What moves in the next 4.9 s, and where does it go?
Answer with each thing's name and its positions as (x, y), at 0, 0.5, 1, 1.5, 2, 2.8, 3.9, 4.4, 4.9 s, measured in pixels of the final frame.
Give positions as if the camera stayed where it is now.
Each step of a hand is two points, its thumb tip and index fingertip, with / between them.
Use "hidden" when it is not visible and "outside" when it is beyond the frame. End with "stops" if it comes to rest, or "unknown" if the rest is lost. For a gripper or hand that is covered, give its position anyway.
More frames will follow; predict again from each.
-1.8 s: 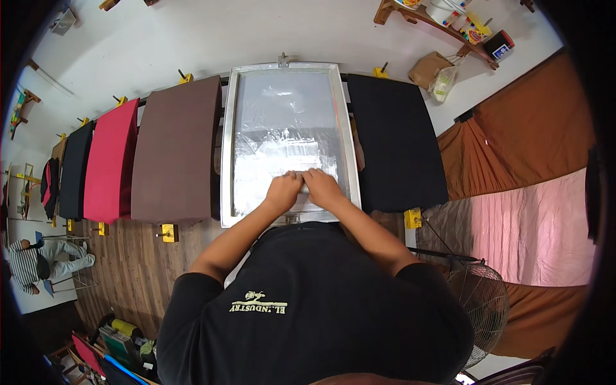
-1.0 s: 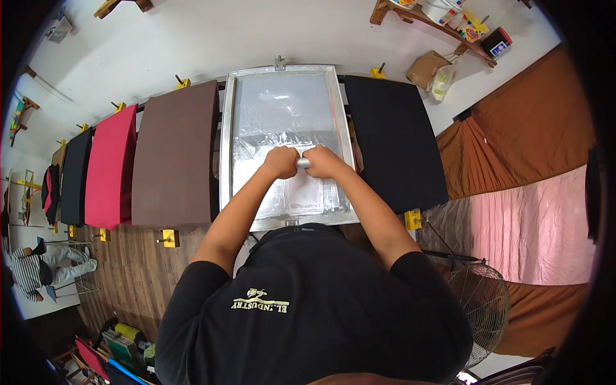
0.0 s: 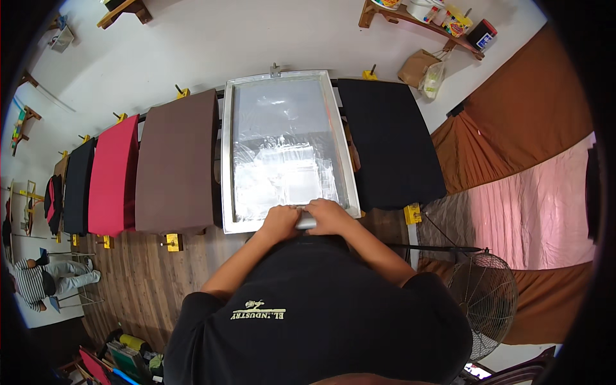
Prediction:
left hand: (298, 229)/(296, 215) (233, 197)/(236, 194) (200, 201)/(218, 196) (226, 204)/(227, 212) (220, 199)/(218, 211) (220, 200)/(217, 212) (225, 200)/(222, 216) stops
right hand: (310, 229)/(308, 212) (340, 185)/(331, 187) (361, 186)/(361, 183) (352, 191)/(356, 200) (360, 186)/(362, 196) (362, 184)/(360, 196) (360, 186)/(362, 198) (358, 187)/(361, 199) (361, 181)/(363, 191)

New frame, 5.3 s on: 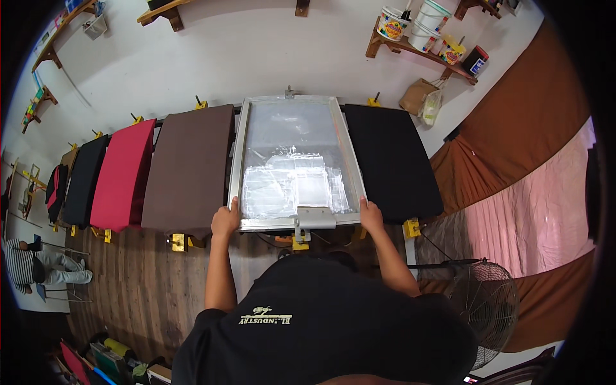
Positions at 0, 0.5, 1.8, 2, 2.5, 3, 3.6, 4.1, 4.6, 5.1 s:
metal-handled squeegee: (316, 218) (316, 218) (316, 218) (316, 218) (316, 218) (313, 223) (309, 216) (310, 188) (309, 193) (308, 182)
left hand: (236, 198)/(229, 213) (236, 200)/(230, 215) (239, 203)/(234, 219) (241, 209)/(231, 222) (237, 188)/(266, 200) (278, 205)/(280, 204) (302, 218)/(301, 217) (300, 194)/(302, 192) (304, 199)/(303, 198) (299, 187)/(300, 185)
right hand: (362, 195)/(365, 208) (358, 198)/(359, 211) (356, 202)/(360, 212) (355, 203)/(359, 212) (357, 201)/(359, 211) (326, 237)/(323, 217) (315, 221)/(314, 215) (317, 195)/(314, 189) (316, 198)/(313, 195) (316, 189)/(314, 185)

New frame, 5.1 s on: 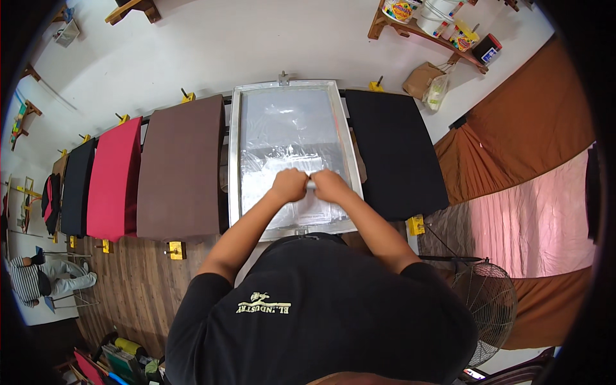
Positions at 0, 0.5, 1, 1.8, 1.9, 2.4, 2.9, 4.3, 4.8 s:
metal-handled squeegee: (310, 184) (312, 205) (313, 194) (311, 195) (311, 210) (313, 195) (311, 183) (310, 199) (309, 199)
left hand: (300, 188)/(301, 185) (302, 211)/(303, 208) (305, 198)/(305, 195) (300, 200)/(301, 198) (301, 215)/(302, 212) (304, 197)/(305, 197) (300, 190)/(300, 187) (302, 203)/(300, 202) (301, 204)/(301, 202)
right hand: (319, 189)/(316, 184) (320, 211)/(318, 206) (321, 197)/(315, 191) (320, 199)/(316, 194) (321, 215)/(317, 209) (319, 197)/(316, 192) (318, 190)/(316, 185) (317, 205)/(317, 200) (318, 206)/(316, 200)

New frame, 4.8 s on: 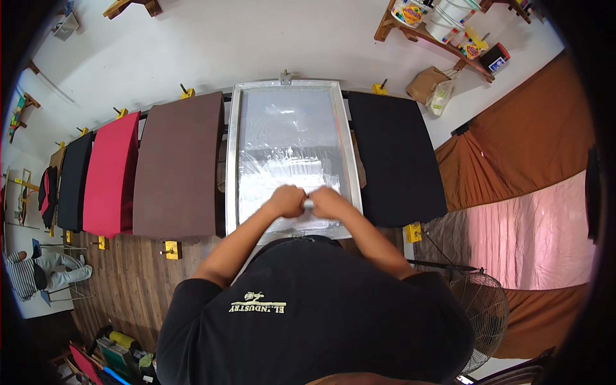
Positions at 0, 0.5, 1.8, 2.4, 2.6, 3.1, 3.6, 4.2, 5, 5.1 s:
metal-handled squeegee: (307, 203) (311, 194) (308, 221) (309, 238) (310, 242) (316, 242) stops
left hand: (298, 208)/(298, 206) (301, 201)/(302, 198) (301, 224)/(298, 220) (302, 237)/(301, 228) (306, 244)/(302, 231) (238, 209)/(237, 206) (233, 215)/(224, 202) (233, 214)/(223, 204) (231, 214)/(226, 216) (229, 213)/(224, 216)
right hand: (315, 211)/(314, 204) (317, 202)/(316, 195) (316, 225)/(316, 219) (314, 239)/(313, 225) (312, 245)/(311, 226) (349, 213)/(357, 202) (354, 212)/(359, 199) (351, 210)/(361, 196) (353, 209)/(365, 194) (354, 207)/(367, 194)

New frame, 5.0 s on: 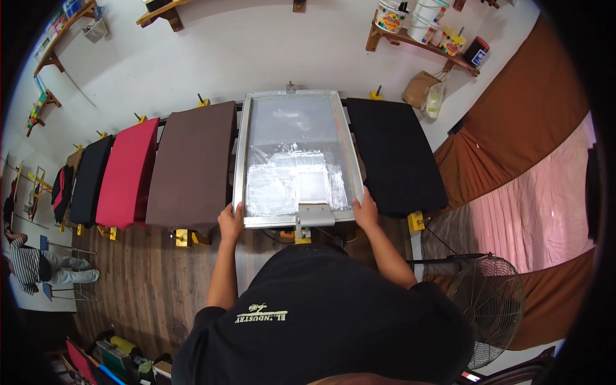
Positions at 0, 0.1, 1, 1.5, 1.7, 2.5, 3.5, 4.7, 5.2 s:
metal-handled squeegee: (316, 215) (316, 215) (316, 215) (316, 215) (316, 215) (316, 215) (312, 200) (313, 208) (310, 173)
left hand: (240, 202)/(236, 206) (239, 199)/(234, 205) (236, 195)/(230, 205) (237, 196)/(231, 206) (237, 196)/(231, 204) (241, 209)/(236, 211) (304, 205)/(303, 203) (306, 209)/(303, 210) (302, 179)/(302, 178)
right hand: (354, 199)/(365, 186) (355, 197)/(367, 184) (359, 191)/(371, 180) (359, 191)/(372, 179) (359, 191)/(371, 179) (352, 202)/(364, 189) (319, 209)/(320, 204) (320, 211)/(318, 205) (318, 180)/(317, 177)

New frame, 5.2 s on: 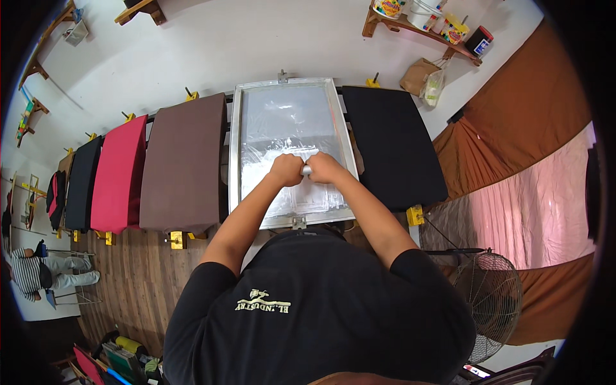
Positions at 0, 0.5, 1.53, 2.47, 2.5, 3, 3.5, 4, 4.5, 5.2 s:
metal-handled squeegee: (306, 169) (308, 182) (308, 170) (310, 217) (310, 214) (310, 216) (312, 217) (302, 219) stops
left hand: (297, 175)/(297, 173) (298, 190)/(298, 188) (297, 177)/(297, 176) (306, 228)/(299, 205) (305, 227)/(297, 203) (231, 193)/(235, 202) (226, 193)/(232, 206) (213, 193)/(217, 212) (209, 198)/(212, 218) (214, 195)/(218, 216)
right hand: (315, 175)/(313, 172) (316, 191)/(314, 186) (315, 178)/(315, 175) (315, 229)/(313, 203) (316, 228)/(315, 202) (349, 181)/(354, 182) (355, 180)/(359, 189) (349, 182)/(348, 187) (338, 180)/(339, 182) (340, 181)/(342, 184)

